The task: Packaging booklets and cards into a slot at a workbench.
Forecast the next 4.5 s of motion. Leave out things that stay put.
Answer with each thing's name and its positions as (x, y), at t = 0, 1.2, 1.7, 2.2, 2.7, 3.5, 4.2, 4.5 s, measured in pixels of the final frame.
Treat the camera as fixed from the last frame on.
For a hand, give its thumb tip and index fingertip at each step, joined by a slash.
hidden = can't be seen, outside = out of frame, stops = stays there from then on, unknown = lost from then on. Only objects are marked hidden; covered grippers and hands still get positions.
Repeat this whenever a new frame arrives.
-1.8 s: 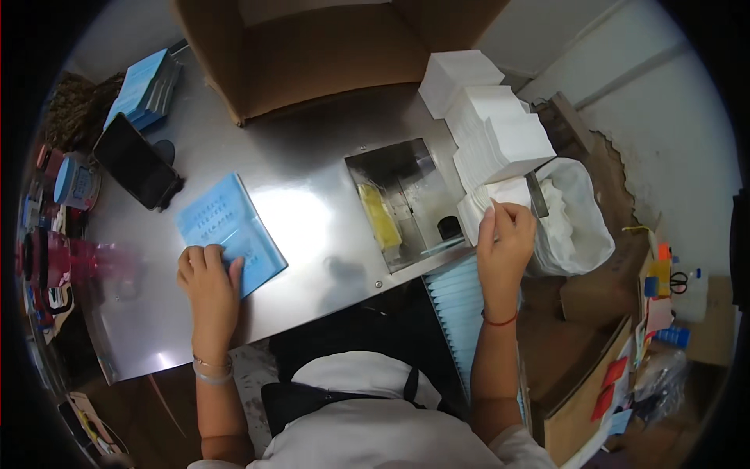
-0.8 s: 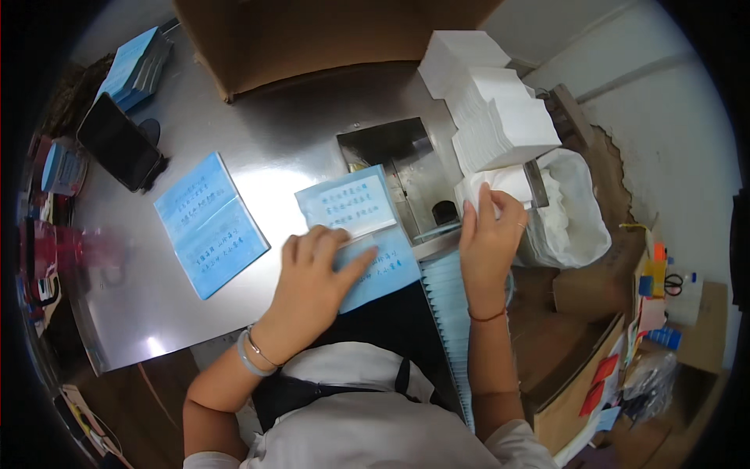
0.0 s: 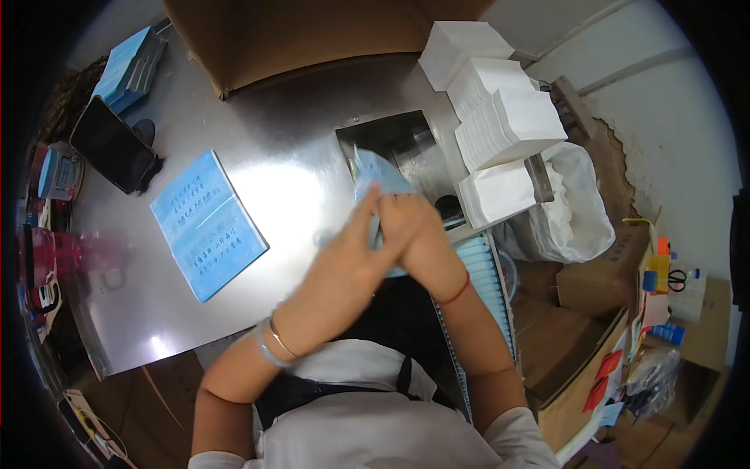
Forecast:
blue printed plastic sleeve: (382, 199) (430, 200) hidden hidden hidden hidden hidden hidden
blue printed plastic sleeve: (209, 225) (359, 233) (358, 234) (356, 232) (379, 230) (400, 194) hidden hidden
blue printed plastic sleeve: hidden (220, 225) (220, 225) (220, 225) (220, 225) (220, 223) (347, 230) (347, 227)
folded white tissue bundle: (503, 190) (496, 186) (499, 187) (351, 213) (370, 265) hidden hidden hidden
folded white tissue bundle: hidden hidden hidden hidden hidden (497, 192) (401, 247) (355, 220)
left hand: (368, 256)/(413, 217) (356, 257)/(350, 244) (348, 271)/(351, 240) (330, 263)/(340, 250) (376, 280)/(349, 235) (292, 263)/(269, 218) (339, 268)/(339, 240) (339, 271)/(350, 244)
right hand: (381, 209)/(378, 193) (491, 201)/(497, 182) (506, 199)/(507, 175) (471, 207)/(473, 188) (498, 209)/(503, 177) (434, 195)/(433, 185) (413, 255)/(402, 233) (403, 225)/(392, 207)

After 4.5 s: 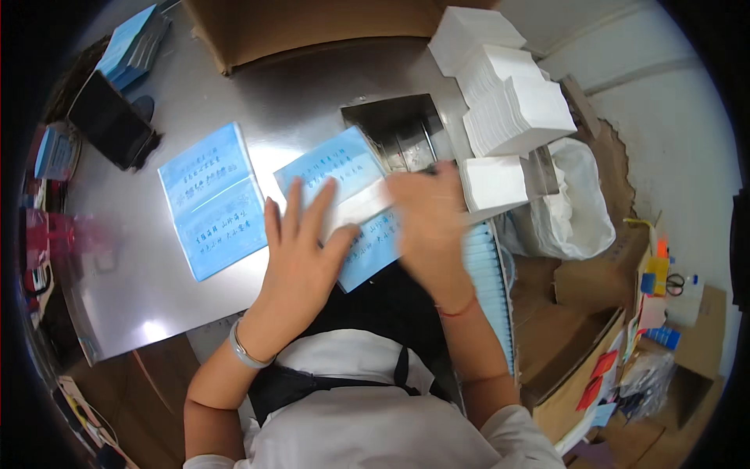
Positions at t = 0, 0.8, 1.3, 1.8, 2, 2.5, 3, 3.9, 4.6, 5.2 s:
blue printed plastic sleeve: (345, 209) (360, 210) (425, 170) (425, 170) hidden hidden hidden hidden hidden hidden
blue printed plastic sleeve: (214, 200) (214, 200) (213, 200) (361, 218) (343, 209) (363, 196) (371, 181) (434, 197) hidden hidden
blue printed plastic sleeve: hidden hidden hidden (213, 204) (213, 204) (213, 204) (213, 204) (350, 209) stops
tall stack of white tissues: (521, 116) (521, 116) (521, 116) (521, 116) (521, 116) (521, 116) (521, 116) (499, 146) (503, 155) (503, 155)
folded white tissue bundle: (496, 182) (368, 220) hidden hidden hidden hidden hidden hidden hidden hidden
folded white tissue bundle: hidden (493, 183) (491, 175) (471, 201) (348, 208) hidden hidden hidden hidden hidden
folded white tissue bundle: hidden hidden hidden hidden (493, 186) (473, 183) hidden hidden hidden hidden
folded white tissue bundle: hidden hidden hidden hidden hidden hidden hidden (524, 124) (342, 178) hidden
folded white tissue bundle: hidden hidden hidden hidden hidden hidden hidden hidden (523, 128) (347, 261)
left hand: (336, 255)/(347, 226) (322, 239)/(350, 194) (210, 222)/(195, 212) (341, 251)/(340, 222) (318, 246)/(310, 217) (377, 235)/(354, 197) (373, 256)/(414, 218) (354, 242)/(347, 219) (338, 245)/(341, 214) (329, 241)/(344, 195)
right hand: (403, 208)/(393, 189) (359, 240)/(348, 221) (468, 179)/(479, 167) (459, 224)/(454, 200) (343, 243)/(329, 221) (468, 203)/(471, 175) (375, 190)/(374, 185) (526, 144)/(524, 119) (498, 137)/(507, 119) (385, 251)/(369, 223)

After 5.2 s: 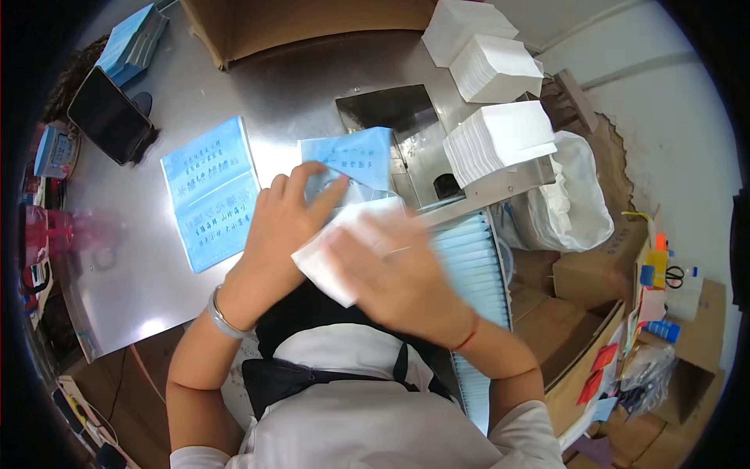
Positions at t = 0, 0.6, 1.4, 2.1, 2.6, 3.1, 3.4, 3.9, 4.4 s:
blue printed plastic sleeve: (346, 193) (360, 188) (417, 160) hidden hidden hidden hidden hidden hidden
blue printed plastic sleeve: (214, 193) (214, 193) (213, 191) (350, 199) (348, 210) (356, 190) (356, 190) (342, 197) (338, 196)
folded white tissue bundle: (343, 249) (354, 219) hidden hidden hidden hidden hidden hidden hidden
folded white tissue bundle: hidden (519, 133) (517, 122) (526, 127) (348, 192) (333, 165) (333, 165) (322, 170) (319, 171)
left hand: (326, 230)/(341, 184) (324, 230)/(341, 169) (210, 217)/(192, 203) (361, 232)/(341, 214) (327, 246)/(314, 209) outside/(453, 412) unknown
right hand: (382, 239)/(366, 210) (370, 218)/(354, 193) (487, 139)/(495, 123) (512, 147)/(513, 132) (351, 217)/(343, 197) (551, 71)/(552, 59) (541, 59)/(540, 49) (538, 150)/(540, 132) (501, 162)/(512, 145)

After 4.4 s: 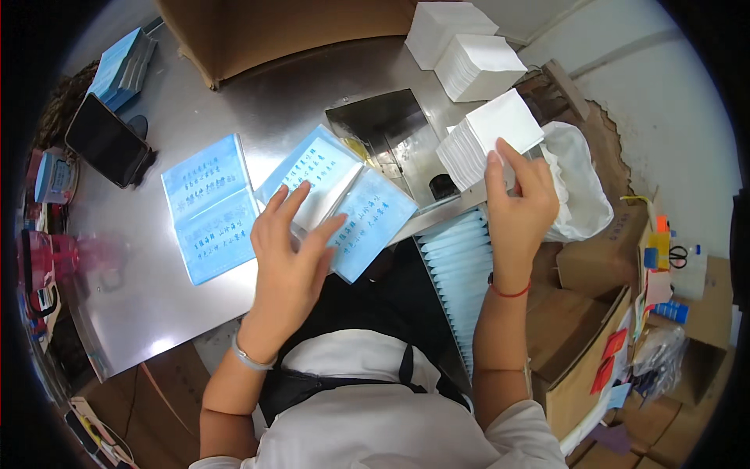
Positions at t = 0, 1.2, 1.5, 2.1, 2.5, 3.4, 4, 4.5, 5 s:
blue printed plastic sleeve: (336, 204) (364, 180) (410, 157) (410, 157) hidden hidden hidden hidden hidden
blue printed plastic sleeve: (213, 208) (213, 208) (211, 209) (334, 208) (340, 208) (360, 208) (365, 220) (417, 161) (417, 161)
blue printed plastic sleeve: hidden hidden hidden (208, 210) (208, 210) (208, 210) (208, 210) (211, 207) (336, 218)
folded white tissue bundle: hidden (505, 133) (502, 130) (507, 133) (346, 199) (361, 237) (369, 254) hidden hidden
folded white tissue bundle: hidden hidden hidden hidden (505, 139) (507, 139) (378, 200) hidden hidden
left hand: (329, 253)/(334, 219) (371, 251)/(393, 211) (270, 244)/(252, 200) (345, 237)/(332, 218) (312, 246)/(310, 215) (339, 235)/(331, 199) (340, 248)/(368, 203) (267, 240)/(235, 199) (330, 234)/(325, 220)
right hand: (492, 159)/(501, 141) (369, 191)/(366, 180) (465, 146)/(473, 129) (497, 157)/(496, 130) (346, 226)/(336, 205) (486, 156)/(487, 134) (369, 217)/(362, 198) (474, 158)/(483, 142) (497, 169)/(493, 135)

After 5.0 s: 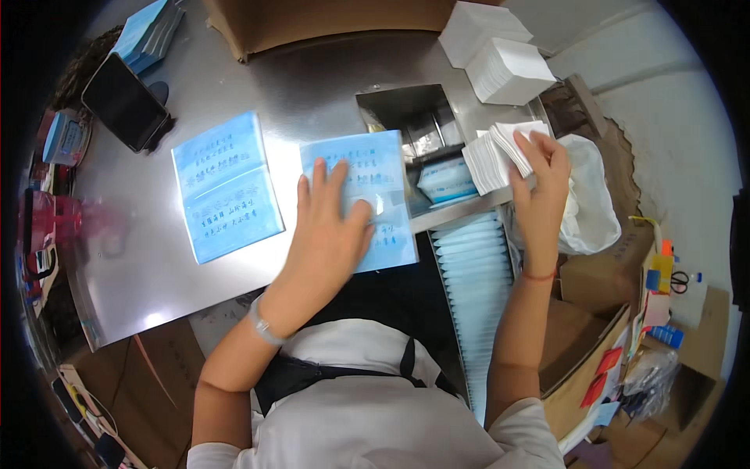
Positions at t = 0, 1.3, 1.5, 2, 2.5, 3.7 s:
blue printed plastic sleeve: (357, 203) (382, 206) (382, 202) (441, 160) (441, 160) hidden
blue printed plastic sleeve: (227, 186) (227, 186) (227, 186) (239, 183) (370, 194) (373, 195)
folded white tissue bundle: (518, 143) (389, 241) (386, 247) hidden hidden hidden
folded white tissue bundle: hidden (428, 193) (382, 191) hidden hidden hidden
folded white tissue bundle: hidden hidden (513, 149) (516, 144) (510, 147) (387, 227)
left hand: (347, 219)/(344, 204) (355, 239)/(363, 199) (365, 244)/(389, 196) (281, 219)/(252, 171) (379, 230)/(373, 210) (366, 252)/(361, 209)
right hand: (518, 172)/(519, 138) (455, 210)/(438, 177) (382, 201)/(381, 192) (488, 162)/(500, 147) (508, 165)/(509, 140) (471, 192)/(466, 162)

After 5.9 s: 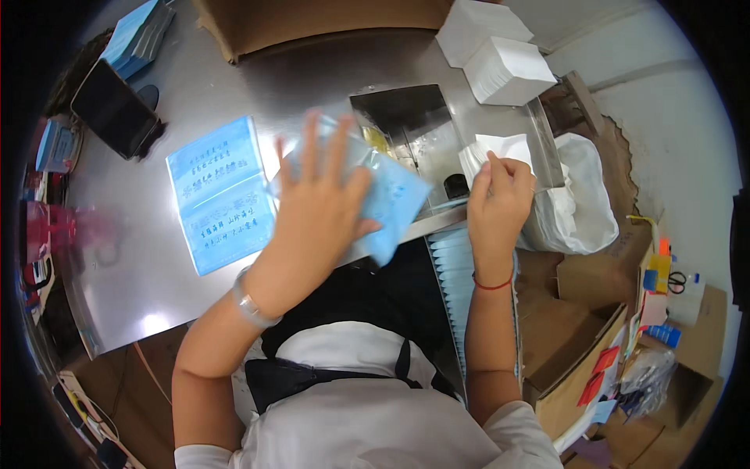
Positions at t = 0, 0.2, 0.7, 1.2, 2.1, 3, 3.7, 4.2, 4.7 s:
blue printed plastic sleeve: (354, 191) (368, 179) (369, 205) (433, 160) hidden hidden hidden hidden hidden
blue printed plastic sleeve: (221, 195) (221, 195) (221, 195) (218, 196) (372, 201) (373, 194) (435, 154) (435, 154) hidden
blue printed plastic sleeve: hidden hidden hidden hidden (209, 190) (209, 190) (201, 186) (382, 203) (367, 193)
folded white tissue bundle: (504, 152) (500, 153) (378, 210) hidden hidden hidden hidden hidden hidden
folded white tissue bundle: hidden hidden (504, 163) (493, 161) (360, 257) (381, 229) hidden hidden hidden
folded white tissue bundle: hidden hidden hidden hidden hidden hidden (502, 155) (495, 167) (348, 168)
left hand: (354, 218)/(343, 175) (368, 235)/(342, 185) (343, 233)/(367, 183) (220, 220)/(203, 200) (339, 243)/(341, 207) (359, 232)/(349, 194) (207, 206)/(180, 179) (363, 234)/(365, 212) (331, 236)/(328, 211)
right hand: (476, 165)/(482, 150) (487, 177)/(487, 156) (374, 233)/(362, 214) (479, 165)/(486, 153) (375, 255)/(360, 237) (493, 188)/(487, 154) (461, 158)/(466, 148) (498, 178)/(498, 153) (353, 206)/(347, 190)

